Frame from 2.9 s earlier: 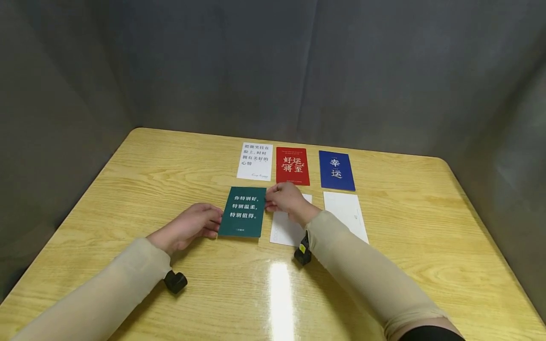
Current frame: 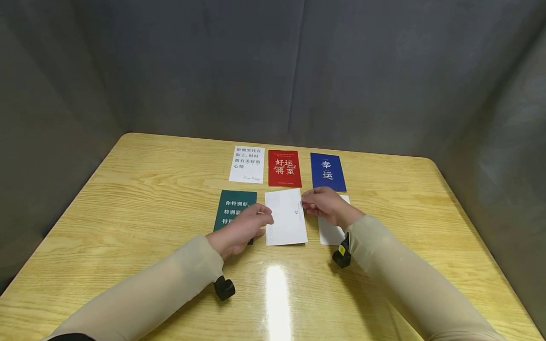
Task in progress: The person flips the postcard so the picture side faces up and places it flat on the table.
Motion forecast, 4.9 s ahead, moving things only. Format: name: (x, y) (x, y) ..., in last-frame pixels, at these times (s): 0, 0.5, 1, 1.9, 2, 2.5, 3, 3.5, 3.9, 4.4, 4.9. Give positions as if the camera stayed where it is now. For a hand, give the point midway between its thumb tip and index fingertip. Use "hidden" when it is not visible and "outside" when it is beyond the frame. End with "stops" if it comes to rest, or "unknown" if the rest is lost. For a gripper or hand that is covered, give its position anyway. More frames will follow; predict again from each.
green postcard with large characters 未来可期: (286, 217) (286, 217) (289, 214) (283, 200) (282, 199) (300, 202) (298, 198) (289, 198) (288, 202) (288, 214) (287, 221)
left hand: (274, 216) (275, 216) (274, 211) (283, 215) (283, 214) (284, 221) (277, 216) (269, 215) stops
right hand: (301, 198) (302, 198) (305, 197) (294, 189) (294, 188) (297, 182) unknown

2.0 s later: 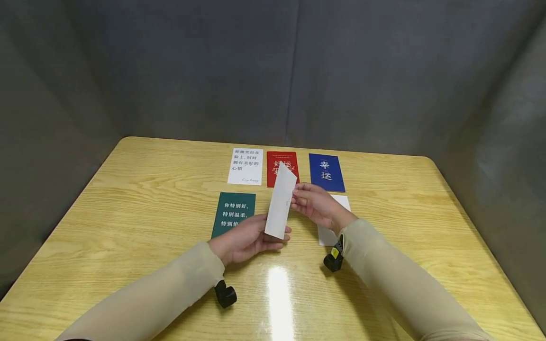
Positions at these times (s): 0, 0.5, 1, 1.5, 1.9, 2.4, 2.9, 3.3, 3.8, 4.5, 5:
green postcard with large characters 未来可期: (281, 201) (298, 203) (296, 199) (287, 199) (287, 203) (286, 216) (286, 223) stops
left hand: (281, 216) (283, 222) (275, 218) (268, 216) (267, 220) (268, 221) (268, 220) (271, 220) (273, 218) (298, 221) (316, 224)

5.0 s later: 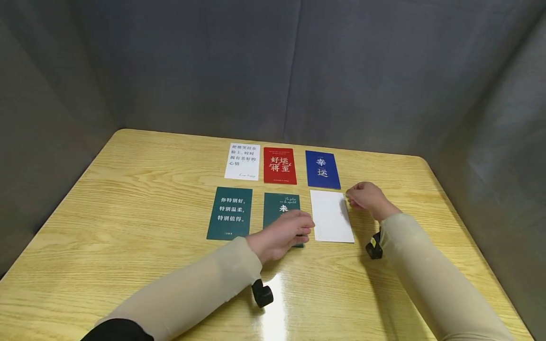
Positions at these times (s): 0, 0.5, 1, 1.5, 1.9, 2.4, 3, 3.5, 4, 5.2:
blue postcard with four lines of text: (332, 216) (332, 216) (327, 213) (325, 212) (325, 214) (327, 217) (327, 206) (324, 204) (322, 201) (331, 196)
left hand: (312, 220) (317, 222) (318, 222) (316, 215) (318, 221) (319, 225) (312, 216) (308, 209) (314, 215) (309, 214)
right hand: (344, 194) (344, 197) (336, 199) (335, 197) (336, 199) (336, 202) (339, 195) (336, 192) (327, 191) unknown

